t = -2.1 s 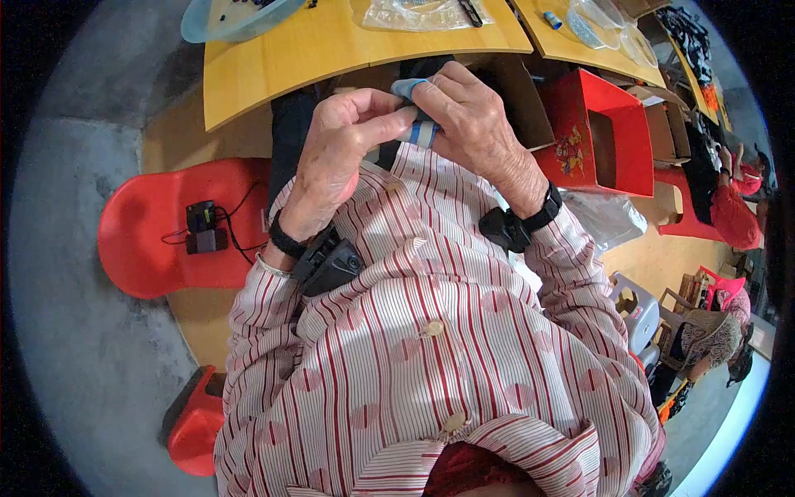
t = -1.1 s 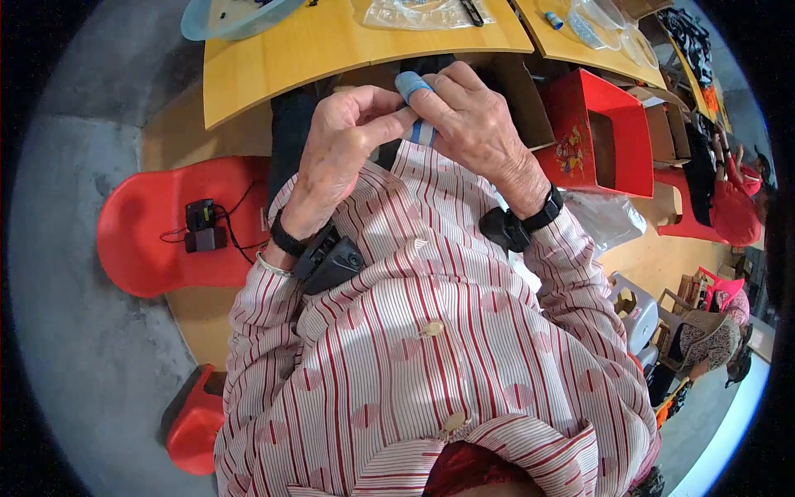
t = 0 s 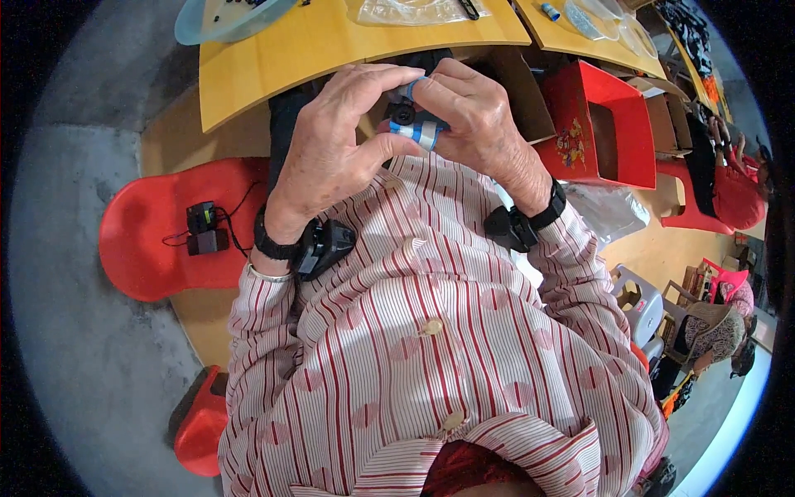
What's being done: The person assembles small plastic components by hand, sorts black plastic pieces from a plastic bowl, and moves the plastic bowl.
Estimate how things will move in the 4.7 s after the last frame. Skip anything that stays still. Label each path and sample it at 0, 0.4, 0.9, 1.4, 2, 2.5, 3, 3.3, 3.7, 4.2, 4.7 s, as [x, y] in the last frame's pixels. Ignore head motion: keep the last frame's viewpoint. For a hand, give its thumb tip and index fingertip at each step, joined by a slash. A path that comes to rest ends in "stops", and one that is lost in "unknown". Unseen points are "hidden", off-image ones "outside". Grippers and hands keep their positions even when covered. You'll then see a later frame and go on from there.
small black plastic component: [402, 113] [405, 113] [406, 119] [406, 123] [406, 128] [408, 128] [406, 127] [405, 126] [403, 129] [407, 113] [406, 103]
left hand: [414, 150]/[417, 71] [418, 152]/[421, 72] [415, 165]/[423, 76] [416, 173]/[423, 79] [419, 178]/[423, 84] [414, 170]/[423, 83] [412, 167]/[421, 85] [414, 167]/[423, 86] [412, 166]/[423, 87] [398, 123]/[384, 98] [399, 109]/[393, 98]
right hand: [412, 128]/[416, 101] [409, 129]/[421, 101] [409, 139]/[419, 106] [405, 144]/[426, 115] [406, 145]/[418, 112] [406, 144]/[419, 112] [412, 138]/[414, 109] [414, 137]/[415, 108] [414, 140]/[411, 109] [422, 122]/[409, 95] [424, 110]/[411, 87]

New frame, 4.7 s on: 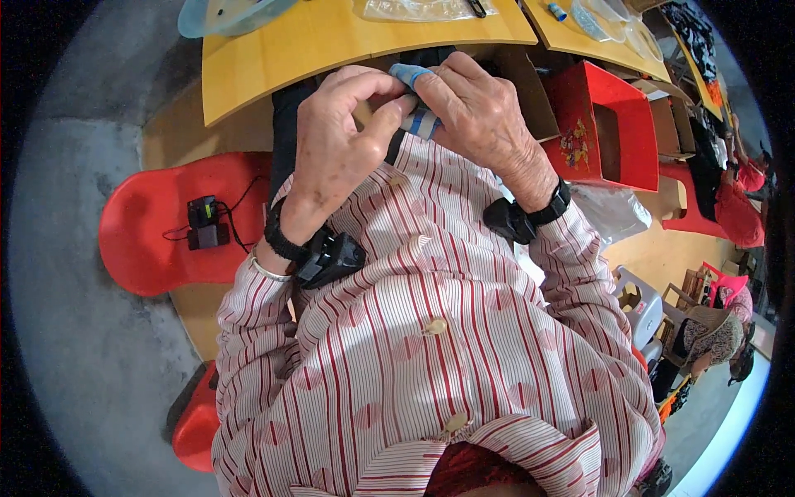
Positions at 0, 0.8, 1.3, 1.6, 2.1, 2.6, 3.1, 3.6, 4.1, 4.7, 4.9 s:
small black plastic component: [410, 98] hidden hidden hidden [422, 88] [426, 85] [431, 77] hidden hidden hidden hidden
left hand: [403, 104]/[397, 93] [406, 102]/[399, 92] [407, 90]/[404, 82] [403, 92]/[399, 88] [409, 91]/[406, 84] [409, 92]/[408, 83] [416, 85]/[415, 76] [416, 85]/[413, 80] [418, 88]/[414, 84] [419, 98]/[414, 96] [415, 103]/[411, 102]
right hand: [428, 106]/[416, 82] [424, 101]/[425, 86] [427, 93]/[423, 75] [421, 95]/[415, 76] [428, 91]/[420, 73] [433, 90]/[428, 65] [436, 83]/[432, 64] [432, 85]/[430, 72] [434, 87]/[430, 75] [437, 98]/[421, 81] [435, 103]/[420, 86]

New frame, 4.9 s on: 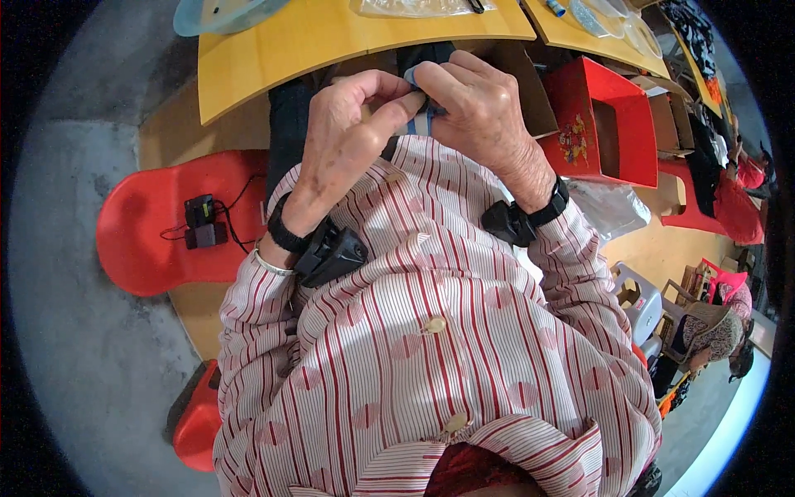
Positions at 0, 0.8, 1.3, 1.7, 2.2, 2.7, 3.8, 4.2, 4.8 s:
small black plastic component: hidden [419, 96] [418, 98] [417, 99] [414, 107] [425, 105] [410, 118] [416, 119] [418, 124]
left hand: [413, 102]/[410, 100] [411, 100]/[406, 101] [404, 108]/[401, 105] [421, 124]/[404, 81] [423, 146]/[422, 67] [416, 136]/[402, 84] [414, 159]/[424, 76] [415, 159]/[429, 78] [420, 163]/[436, 81]
right hand: [434, 102]/[419, 84] [430, 104]/[422, 87] [431, 110]/[411, 92] [431, 109]/[421, 89] [415, 120]/[421, 96] [417, 118]/[434, 96] [423, 127]/[415, 102] [408, 130]/[419, 105] [408, 138]/[419, 111]

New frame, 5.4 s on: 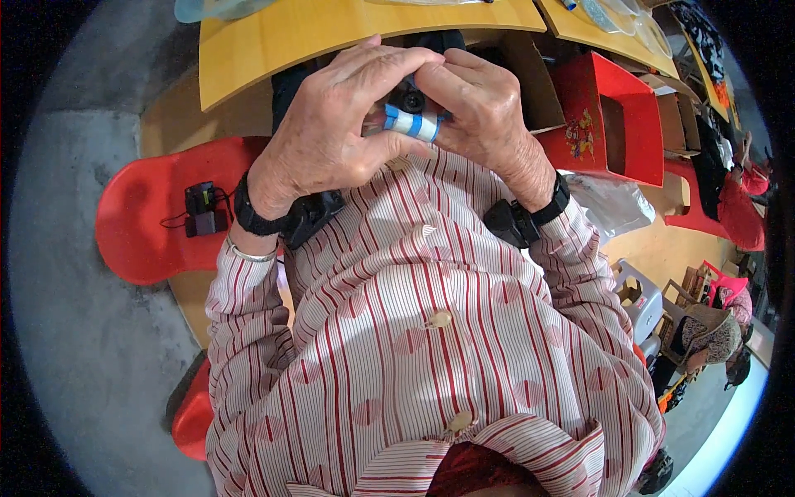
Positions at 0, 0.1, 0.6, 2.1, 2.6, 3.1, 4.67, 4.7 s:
left hand: [419, 154]/[439, 62] [419, 155]/[435, 59] [422, 150]/[435, 56] [421, 144]/[437, 51] [420, 152]/[435, 56] [416, 149]/[433, 56] [334, 117]/[345, 71] [332, 117]/[344, 74]
right hand: [410, 115]/[417, 88] [408, 112]/[417, 86] [405, 110]/[421, 88] [410, 110]/[420, 79] [411, 113]/[417, 87] [409, 110]/[415, 84] [512, 67]/[528, 56] [517, 68]/[533, 58]

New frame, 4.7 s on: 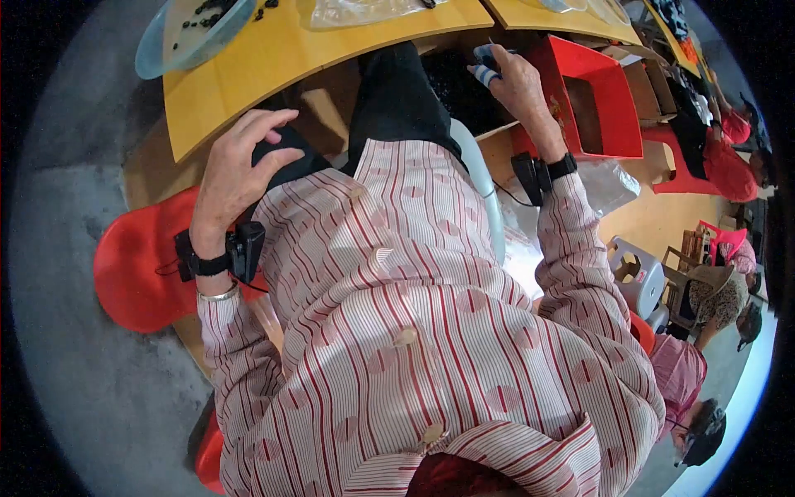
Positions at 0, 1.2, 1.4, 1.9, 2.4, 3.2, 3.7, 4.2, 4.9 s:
left hand: [289, 156]/[292, 113] [336, 77]/[351, 70] [332, 78]/[344, 75] [332, 79]/[341, 79] [334, 78]/[345, 87] [326, 74]/[325, 97] [310, 67]/[328, 90] [355, 102]/[368, 113] [347, 96]/[358, 106]
right hand: [468, 69]/[483, 55] [353, 139]/[349, 84] [352, 141]/[344, 86] [360, 139]/[344, 93] [369, 138]/[344, 96] [364, 145]/[341, 101] [358, 144]/[346, 96] [363, 111]/[344, 50] [342, 109]/[353, 50]

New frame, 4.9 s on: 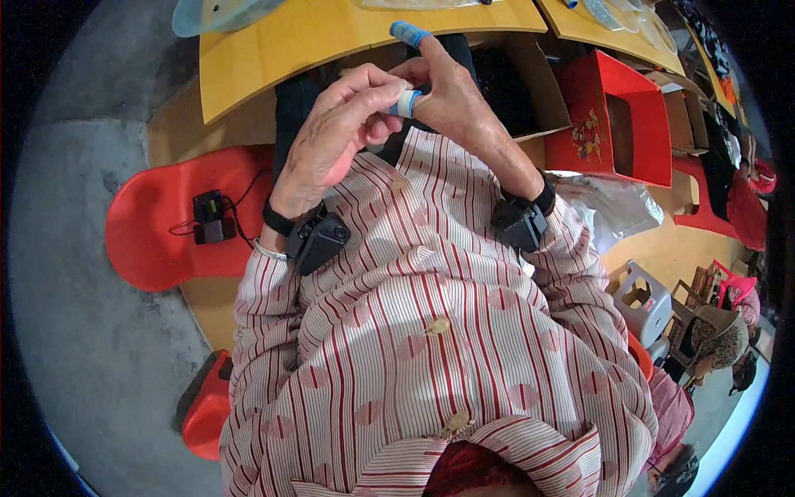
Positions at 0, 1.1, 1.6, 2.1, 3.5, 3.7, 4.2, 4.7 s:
left hand: [392, 83]/[401, 94] [389, 92]/[400, 93] [410, 122]/[412, 100] [413, 130]/[413, 108] [408, 121]/[408, 123] [407, 123]/[407, 118] [398, 90]/[407, 85] [373, 70]/[382, 80]
right hand: [383, 94]/[400, 35] [378, 105]/[406, 35] [371, 114]/[402, 39] [373, 120]/[377, 83] [382, 126]/[392, 58] [376, 128]/[385, 83] [373, 94]/[382, 57] [370, 84]/[371, 42]

